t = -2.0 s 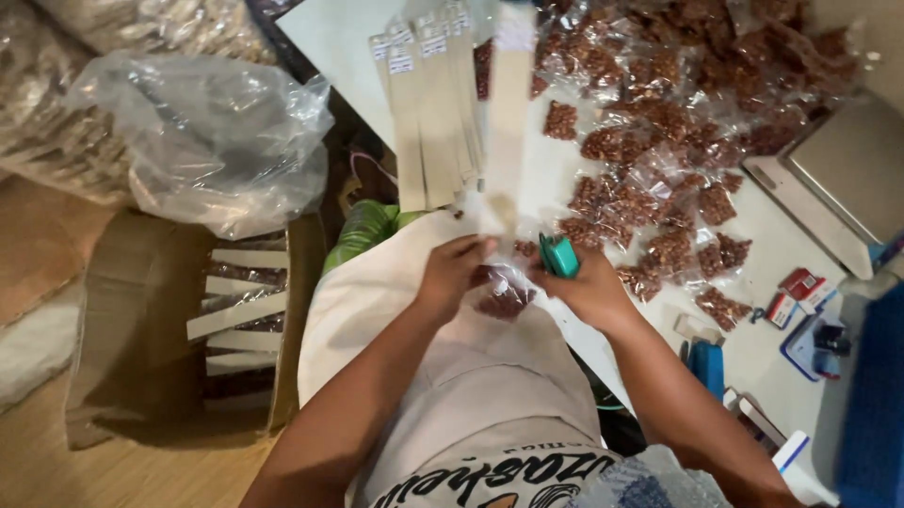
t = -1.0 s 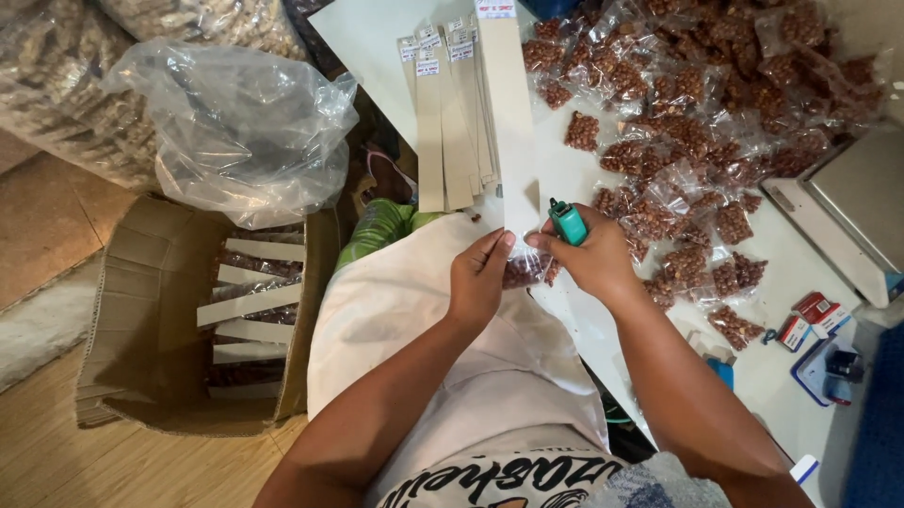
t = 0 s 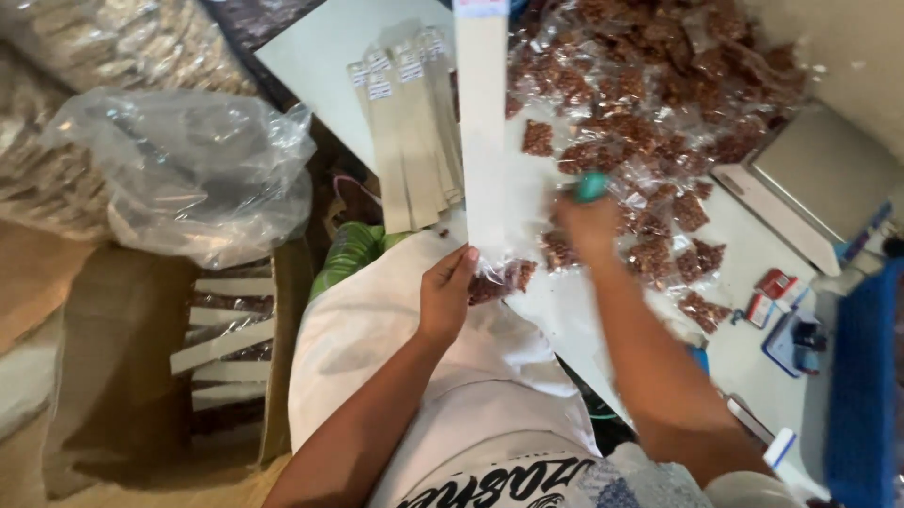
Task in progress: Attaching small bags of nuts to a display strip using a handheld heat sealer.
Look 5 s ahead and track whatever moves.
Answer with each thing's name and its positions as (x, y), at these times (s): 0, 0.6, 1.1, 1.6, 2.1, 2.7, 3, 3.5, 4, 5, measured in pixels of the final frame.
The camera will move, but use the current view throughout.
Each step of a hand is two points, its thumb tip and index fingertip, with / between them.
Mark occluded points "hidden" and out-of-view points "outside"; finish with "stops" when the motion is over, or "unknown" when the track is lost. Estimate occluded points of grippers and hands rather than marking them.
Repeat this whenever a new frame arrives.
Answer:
green stapler: (589, 188) (578, 239) (523, 219) (531, 194) (526, 222) (610, 223) (574, 238) (536, 217) (528, 203) (622, 206)
cardboard display strip: (484, 130) (429, 146) (460, 128) (465, 120) (559, 124) (456, 150) (442, 153) (500, 119) (549, 106) (440, 201)
small bag of nuts: (490, 282) (463, 266) hidden hidden hidden hidden hidden hidden hidden (453, 316)
small bag of nuts: hidden (540, 273) (485, 267) (480, 254) (490, 278) (465, 278) (457, 268) hidden hidden hidden
small bag of nuts: hidden hidden hidden hidden hidden hidden (553, 251) (498, 264) (508, 262) (457, 283)
left hand: (473, 252)/(475, 244) (445, 243)/(450, 224) (465, 247)/(468, 231) (461, 253)/(459, 220) (471, 270)/(468, 248) (455, 246)/(452, 236) (445, 244)/(448, 240) (479, 239)/(487, 226) (488, 241)/(495, 206) (447, 247)/(438, 255)
right hand: (551, 203)/(568, 200) (556, 271)/(546, 243) (492, 244)/(500, 232) (527, 161)/(520, 171) (528, 186)/(522, 210) (608, 239)/(619, 216) (565, 275)/(561, 257) (496, 236)/(512, 225) (552, 159)/(529, 170) (606, 230)/(624, 218)

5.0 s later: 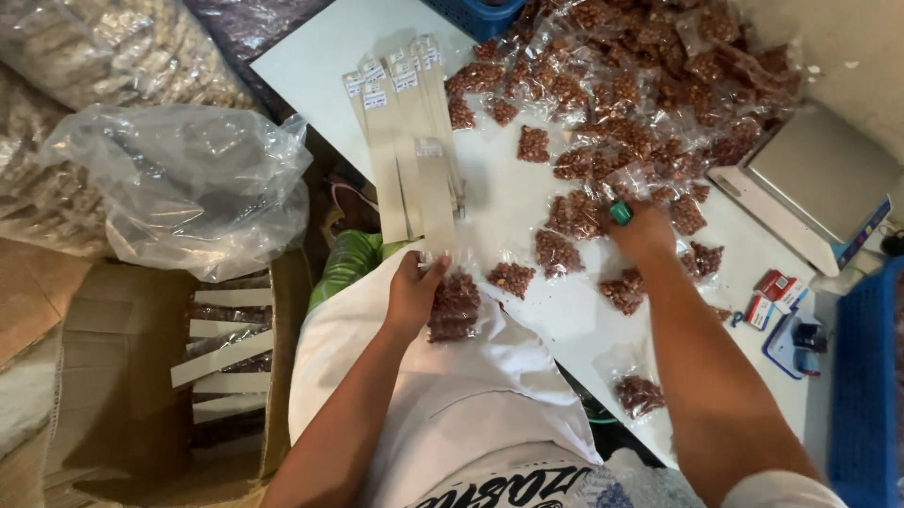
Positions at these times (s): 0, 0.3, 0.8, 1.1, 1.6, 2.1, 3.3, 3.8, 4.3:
green stapler: (620, 212) (567, 237) (525, 221) (507, 226) (594, 252) (555, 251) (501, 229) (543, 254) (532, 252)
cardboard display strip: (436, 212) (454, 183) (484, 156) (513, 148) (460, 237) (458, 216) (503, 187) (465, 233) (457, 213)
small bag of nuts: (452, 327) (462, 323) (463, 338) (465, 347) (467, 363) (464, 348) hidden (478, 368) (465, 358)
small bag of nuts: hidden (521, 278) (484, 274) (489, 278) (469, 303) (466, 298) hidden hidden hidden
small bag of nuts: hidden hidden hidden hidden hidden (511, 285) (483, 293) (475, 298) hidden
small bag of nuts: hidden hidden hidden hidden hidden hidden (558, 264) (521, 279) (486, 308)
left hand: (444, 257)/(435, 265) (461, 264)/(450, 245) (467, 255)/(471, 245) (477, 256)/(480, 220) (449, 267)/(449, 262) (462, 261)/(456, 245) (470, 272)/(475, 234) (465, 265)/(460, 256) (461, 265)/(454, 246)
right hand: (604, 235)/(623, 224) (543, 267)/(541, 249) (497, 230)/(499, 225) (524, 173)/(512, 181) (563, 264)/(592, 273) (527, 273)/(528, 261) (521, 181)/(506, 202) (533, 274)/(549, 253) (506, 287)/(494, 254)

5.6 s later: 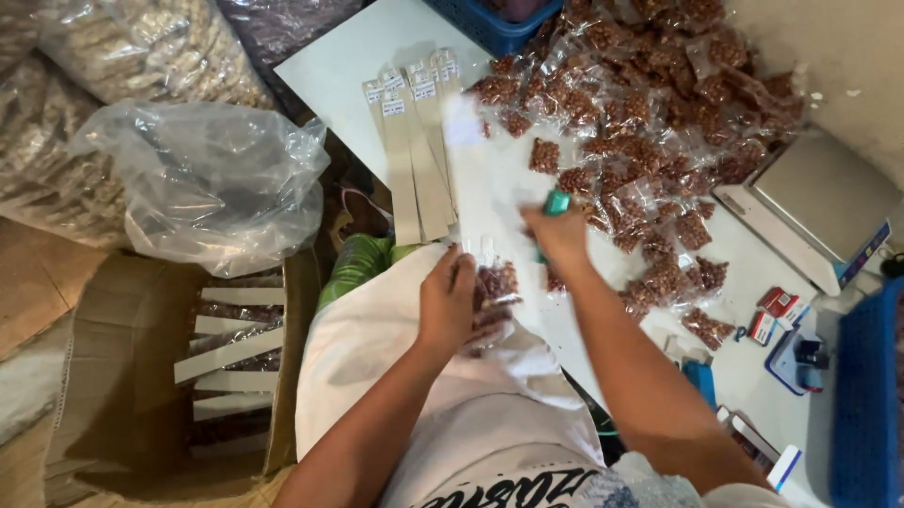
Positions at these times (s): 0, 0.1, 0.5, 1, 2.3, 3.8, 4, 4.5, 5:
green stapler: (555, 207) (561, 234) (566, 247) (522, 223) (582, 251) (653, 201) (606, 206) (519, 187) (506, 183)
cardboard display strip: (476, 212) (482, 237) (445, 228) (481, 218) (460, 229) (440, 230) (450, 227) (476, 222) (491, 199)
small bag of nuts: (487, 354) (488, 354) (477, 362) (474, 358) (475, 362) (468, 358) (469, 353) (461, 349) (464, 342)
small bag of nuts: (496, 281) (496, 300) (465, 273) hidden hidden hidden hidden hidden hidden
small bag of nuts: (550, 223) (550, 223) (528, 251) (483, 270) (466, 265) hidden hidden hidden hidden
small bag of nuts: hidden hidden hidden hidden (546, 267) (458, 252) (458, 245) hidden hidden
small bag of nuts: hidden hidden hidden hidden hidden hidden (574, 218) (478, 235) (487, 237)
left hand: (472, 262)/(466, 247) (475, 265)/(477, 251) (450, 248)/(449, 248) (468, 243)/(474, 240) (464, 238)/(454, 236) (445, 228)/(440, 229) (450, 218)/(444, 203) (466, 206)/(469, 200) (474, 213)/(478, 180)
right hand: (517, 214)/(536, 211) (546, 260)/(562, 244) (545, 260)/(552, 249) (491, 238)/(499, 229) (554, 274)/(555, 263) (619, 222)/(638, 223) (574, 222)/(583, 212) (480, 204)/(496, 194) (542, 142)/(520, 138)

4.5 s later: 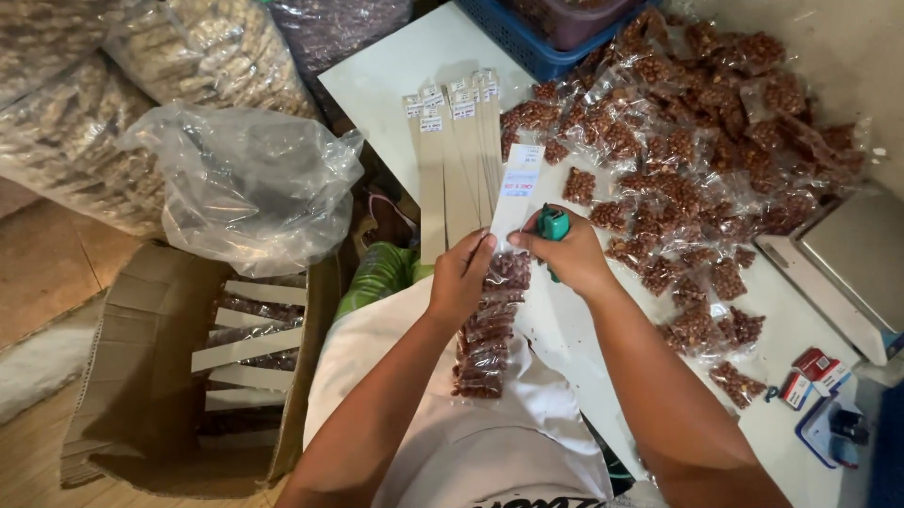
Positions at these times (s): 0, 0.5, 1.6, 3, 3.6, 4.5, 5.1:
green stapler: (552, 226) (539, 219) (532, 199) (682, 311) (666, 335) (608, 287) (567, 285)
cardboard display strip: (503, 251) (521, 232) (485, 253) (169, 262) (257, 278) stops
cardboard display strip: hidden hidden hidden hidden (443, 185) (408, 199) (508, 217)
small bag of nuts: hidden hidden (491, 241) (148, 312) hidden hidden hidden
small bag of nuts: hidden hidden hidden hidden hidden (578, 286) (516, 324)
left hand: (497, 241)/(500, 234) (505, 252)/(513, 219) (470, 200)/(491, 200) (109, 282)/(106, 290) (441, 249)/(425, 248) (432, 261)/(438, 252) (492, 274)/(505, 285)
right hand: (511, 240)/(527, 230) (580, 182)/(558, 175) (497, 212)/(504, 202) (609, 293)/(647, 274) (640, 346)/(654, 312) (589, 302)/(605, 289) (528, 299)/(538, 293)

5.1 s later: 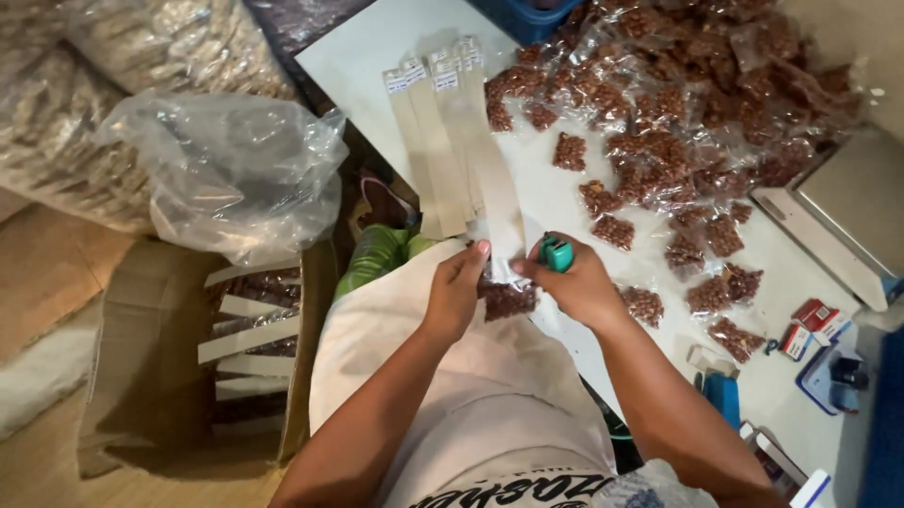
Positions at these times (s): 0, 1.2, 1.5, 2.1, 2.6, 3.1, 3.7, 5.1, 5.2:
green stapler: (557, 255) (636, 248) (672, 283) (641, 295) (574, 249) (559, 240) (649, 299) (565, 246) (571, 254)
cardboard display strip: (494, 190) (521, 135) (504, 200) (497, 184) (526, 149) (605, 138) (499, 197) (643, 157) (619, 161)
small bag of nuts: hidden hidden hidden (606, 303) (522, 292) (512, 295) (500, 299) hidden hidden
left hand: (482, 249)/(496, 260) (501, 257)/(504, 247) (523, 275)/(507, 239) (499, 263)/(500, 249) (514, 267)/(520, 255) (527, 277)/(539, 235) (496, 269)/(491, 257) (531, 284)/(542, 248) (523, 286)/(532, 258)
right hand: (519, 271)/(528, 266) (618, 263)/(631, 252) (652, 308)/(674, 300) (611, 320)/(613, 310) (524, 264)/(543, 256) (591, 183)/(571, 207) (627, 316)/(635, 314) (597, 204)/(574, 228) (597, 206)/(583, 223)

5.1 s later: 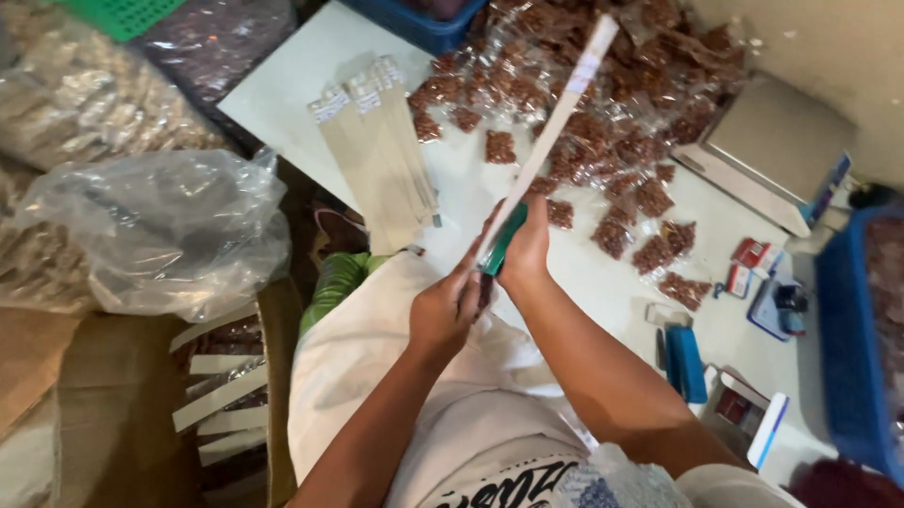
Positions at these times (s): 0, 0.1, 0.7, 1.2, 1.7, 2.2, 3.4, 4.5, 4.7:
green stapler: (501, 237) (510, 244) (570, 258) (514, 236) (487, 228) (594, 212) (492, 244) (628, 253) (586, 289)
cardboard display strip: (548, 141) (530, 148) (437, 164) (456, 161) (482, 144) (441, 255) (442, 215) (429, 248) (409, 235)
small bag of nuts: hidden hidden hidden hidden hidden (460, 378) (459, 359) (469, 373) (457, 361)
small bag of nuts: (483, 289) (481, 296) (455, 295) hidden hidden hidden hidden hidden hidden
small bag of nuts: hidden hidden (513, 291) (476, 286) (476, 282) (455, 317) hidden hidden hidden
small bag of nuts: hidden hidden hidden hidden hidden hidden (461, 295) (450, 299) (441, 288)
small bag of nuts: hidden hidden (649, 257) (649, 257) (649, 257) (649, 257) (649, 257) (654, 249) (586, 255)
left hand: (474, 279)/(478, 244) (469, 283)/(473, 254) (448, 265)/(445, 251) (459, 264)/(467, 256) (458, 274)/(456, 230) (440, 280)/(424, 276) (439, 275)/(446, 263) (431, 275)/(437, 275) (423, 264)/(402, 266)
right hand: (522, 192)/(505, 218) (523, 194)/(514, 212) (542, 281)/(542, 268) (483, 257)/(497, 246) (496, 175)/(489, 186) (580, 224)/(589, 224) (468, 264)/(472, 255) (608, 259)/(633, 260) (583, 295)/(593, 274)

